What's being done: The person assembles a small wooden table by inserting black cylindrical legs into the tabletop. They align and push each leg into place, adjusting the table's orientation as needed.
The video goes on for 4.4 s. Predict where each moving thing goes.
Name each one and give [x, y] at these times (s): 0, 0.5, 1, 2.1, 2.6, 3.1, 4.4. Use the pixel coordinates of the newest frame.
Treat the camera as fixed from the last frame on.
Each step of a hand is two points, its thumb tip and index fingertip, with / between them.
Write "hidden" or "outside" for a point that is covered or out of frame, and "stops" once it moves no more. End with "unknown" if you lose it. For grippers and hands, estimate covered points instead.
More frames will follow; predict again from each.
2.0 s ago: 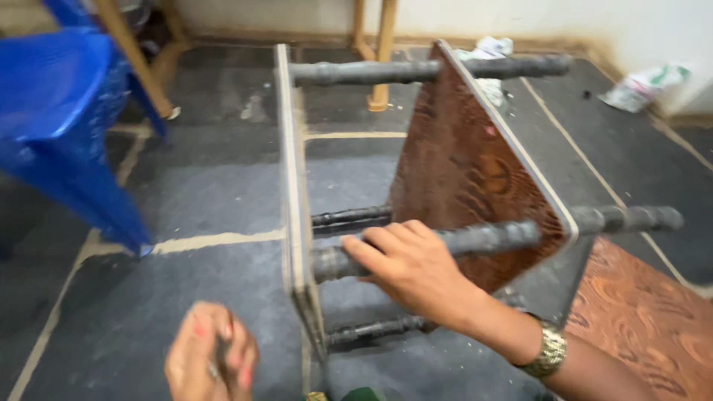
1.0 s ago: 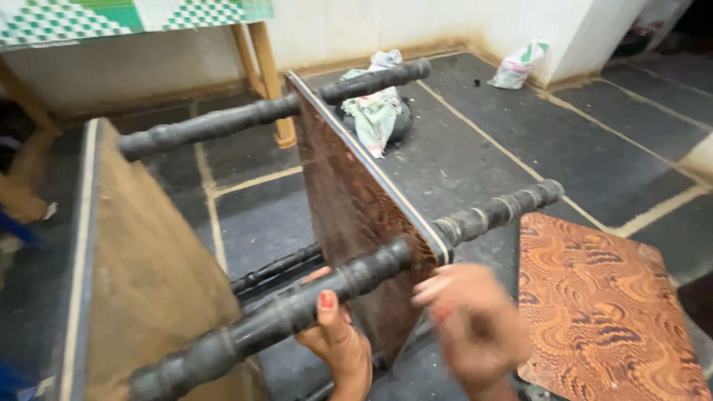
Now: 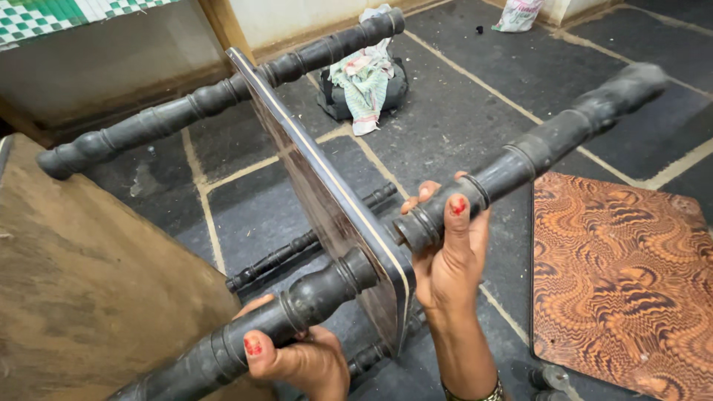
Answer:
small wooden two-tier table: [295, 223] [305, 217] [297, 217] [299, 218] [299, 221] [296, 223] [277, 233]
black turned table leg: [245, 340] [248, 328] [239, 336] [244, 334] [247, 335] [242, 339] [225, 350]
black turned table leg: [529, 156] [501, 177] [513, 176] [500, 189] [503, 182] [515, 201] [502, 177]
left hand: [247, 344]/[267, 304] [248, 346]/[269, 302] [243, 347]/[260, 304] [240, 349]/[260, 302] [244, 349]/[262, 305] [250, 345]/[262, 307] [249, 338]/[249, 315]
right hand: [458, 208]/[463, 181] [430, 218]/[429, 193] [425, 224]/[434, 193] [464, 222]/[440, 196] [474, 222]/[443, 196] [482, 230]/[460, 180] [465, 197]/[452, 181]

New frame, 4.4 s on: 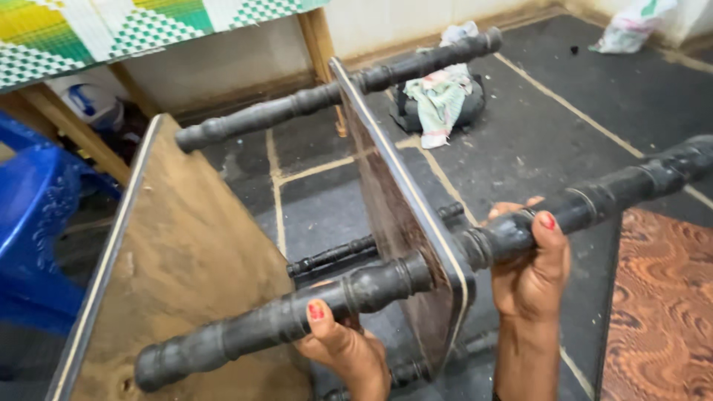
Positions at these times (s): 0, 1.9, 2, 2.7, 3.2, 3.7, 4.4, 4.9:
small wooden two-tier table: [351, 223] [387, 214] [379, 216] [372, 219] [374, 217] [347, 221] [343, 229] [361, 225]
black turned table leg: [290, 319] [335, 303] [326, 311] [325, 333] [315, 312] [289, 332] [274, 333] [282, 327]
black turned table leg: [590, 204] [608, 236] [611, 235] [616, 229] [607, 224] [610, 220] [609, 222] [603, 237]
left hand: [313, 312]/[312, 294] [304, 291]/[311, 321] [309, 301]/[306, 333] [314, 300]/[355, 294] [320, 302]/[308, 301] [310, 335]/[329, 295] [285, 338]/[320, 294] [292, 328]/[322, 297]
right hand: [545, 218]/[531, 201] [558, 249]/[548, 220] [560, 249]/[549, 221] [563, 246]/[552, 217] [563, 243]/[548, 216] [577, 248]/[549, 235] [571, 262]/[545, 218] [562, 264]/[542, 230]

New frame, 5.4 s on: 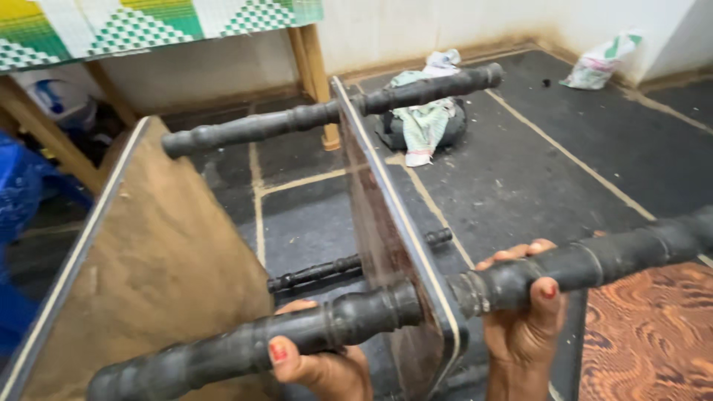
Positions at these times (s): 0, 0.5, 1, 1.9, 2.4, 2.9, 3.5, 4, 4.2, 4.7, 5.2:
small wooden two-tier table: [345, 234] [343, 239] [352, 238] [372, 240] [361, 239] [363, 246] [342, 236] [341, 235] [342, 234] [354, 237] [373, 243]
black turned table leg: [262, 345] [261, 343] [263, 335] [280, 326] [274, 330] [276, 340] [269, 345] [268, 346] [271, 347] [272, 344] [278, 346]
black turned table leg: [590, 262] [584, 252] [584, 248] [607, 259] [586, 252] [600, 252] [585, 256] [583, 260] [579, 256] [588, 258] [599, 250]
left hand: [270, 352]/[306, 309] [290, 341]/[306, 311] [296, 336]/[321, 298] [378, 345]/[379, 341] [416, 334]/[386, 274] [413, 328]/[387, 298] [407, 342]/[384, 304] [410, 336]/[383, 306] [411, 341]/[384, 306] [411, 332]/[391, 294] [412, 333]/[390, 295]
right hand: [545, 288]/[534, 247] [561, 285]/[525, 248] [548, 285]/[513, 250] [539, 290]/[514, 248] [543, 281]/[513, 242] [532, 293]/[520, 234] [529, 284]/[501, 268] [544, 288]/[517, 255] [540, 286]/[513, 256] [537, 284]/[512, 257] [548, 293]/[522, 237]

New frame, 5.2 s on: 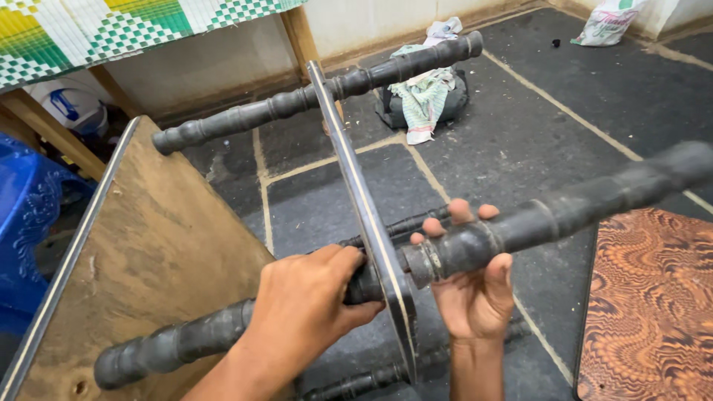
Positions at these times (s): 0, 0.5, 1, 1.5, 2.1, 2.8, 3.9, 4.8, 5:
small wooden two-tier table: [334, 223] [323, 217] [321, 220] [332, 216] [325, 216] [295, 217] [322, 224] [287, 234] [287, 234]
black turned table leg: [243, 323] [236, 325] [235, 326] [242, 323] [235, 319] [217, 326] [231, 316] [246, 316] [239, 317]
black turned table leg: [557, 216] [565, 238] [556, 224] [552, 224] [557, 225] [538, 221] [543, 219] [489, 239] [502, 238]
left hand: [376, 307]/[353, 272] [373, 305]/[347, 276] [374, 306]/[347, 275] [376, 302]/[366, 258] [368, 298]/[357, 253] [346, 282]/[342, 270] [366, 289]/[350, 268] [346, 292]/[340, 292] [345, 292]/[341, 293]
right hand: [505, 262]/[485, 208] [510, 274]/[492, 211] [504, 261]/[520, 205] [514, 245]/[498, 211] [510, 259]/[501, 214] [504, 254]/[494, 227] [491, 235]/[484, 219] [504, 259]/[478, 234] [499, 271]/[480, 226]

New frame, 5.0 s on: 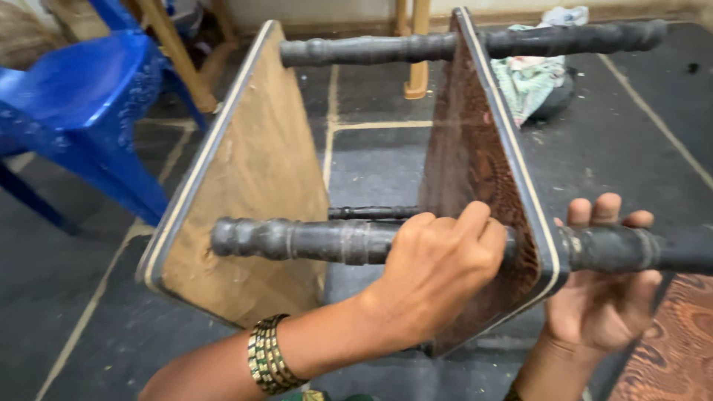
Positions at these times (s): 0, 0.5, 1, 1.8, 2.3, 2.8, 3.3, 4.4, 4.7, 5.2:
small wooden two-tier table: [418, 178] [429, 177] [430, 177] [431, 179] [431, 180] [428, 173] [380, 184] [331, 200] [321, 202] [318, 198]
black turned table leg: [362, 242] [358, 242] [357, 244] [357, 245] [355, 244] [360, 239] [367, 246] [353, 257] stops
black turned table leg: [663, 250] [709, 274] [711, 257] [701, 262] [699, 270] [680, 259] hidden hidden hidden hidden
left hand: [478, 251]/[477, 251] [477, 253]/[477, 249] [479, 254]/[480, 251] [476, 255]/[477, 252] [470, 255]/[474, 251] [472, 250]/[475, 239] [465, 254]/[466, 231] [204, 286]/[199, 240] [198, 290]/[201, 249] [163, 277]/[190, 271]
right hand: [650, 281]/[632, 231] [667, 302]/[647, 228] [692, 285]/[642, 236] [691, 293]/[669, 235] [667, 306]/[673, 232] [681, 313]/[619, 227] [585, 303]/[594, 252] [257, 277]/[244, 231] [256, 281]/[247, 235] [257, 283]/[247, 234]

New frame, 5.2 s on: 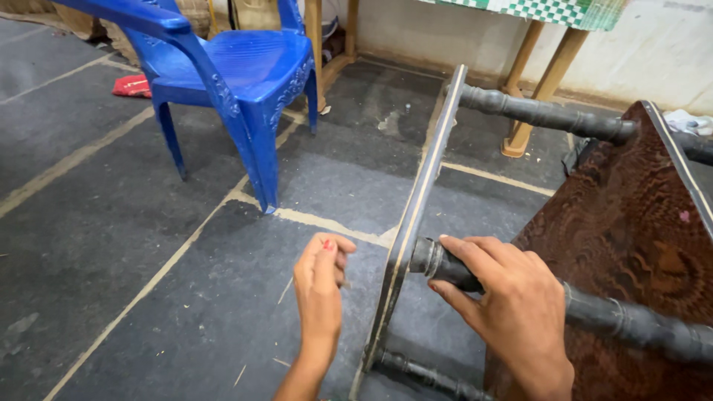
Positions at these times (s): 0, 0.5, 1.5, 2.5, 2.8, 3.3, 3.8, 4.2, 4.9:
small wooden two-tier table: [535, 234] [503, 228] [482, 227] [507, 227] [507, 228] [487, 224] [475, 229] [509, 226] [521, 241]
black turned table leg: [563, 301] [544, 303] [538, 304] [542, 298] [543, 298] [532, 292] [524, 293] [547, 295] [536, 303]
small metal bolt: [344, 278] [380, 244] [388, 246] [397, 251] [389, 249] [391, 249] [397, 248] [400, 243] [387, 249]
left hand: [335, 250]/[353, 252] [366, 244]/[367, 236] [381, 248]/[378, 235] [387, 253]/[392, 246] [375, 253]/[385, 232] [380, 251]/[387, 234] [390, 246]/[393, 245] [391, 255]/[397, 233] [385, 259]/[388, 239]
right hand: [436, 287]/[447, 242] [435, 283]/[446, 238] [439, 285]/[444, 241] [433, 287]/[442, 241] [434, 286]/[443, 240] [433, 281]/[440, 238] [422, 284]/[439, 241] [439, 281]/[455, 240] [487, 335]/[485, 305]

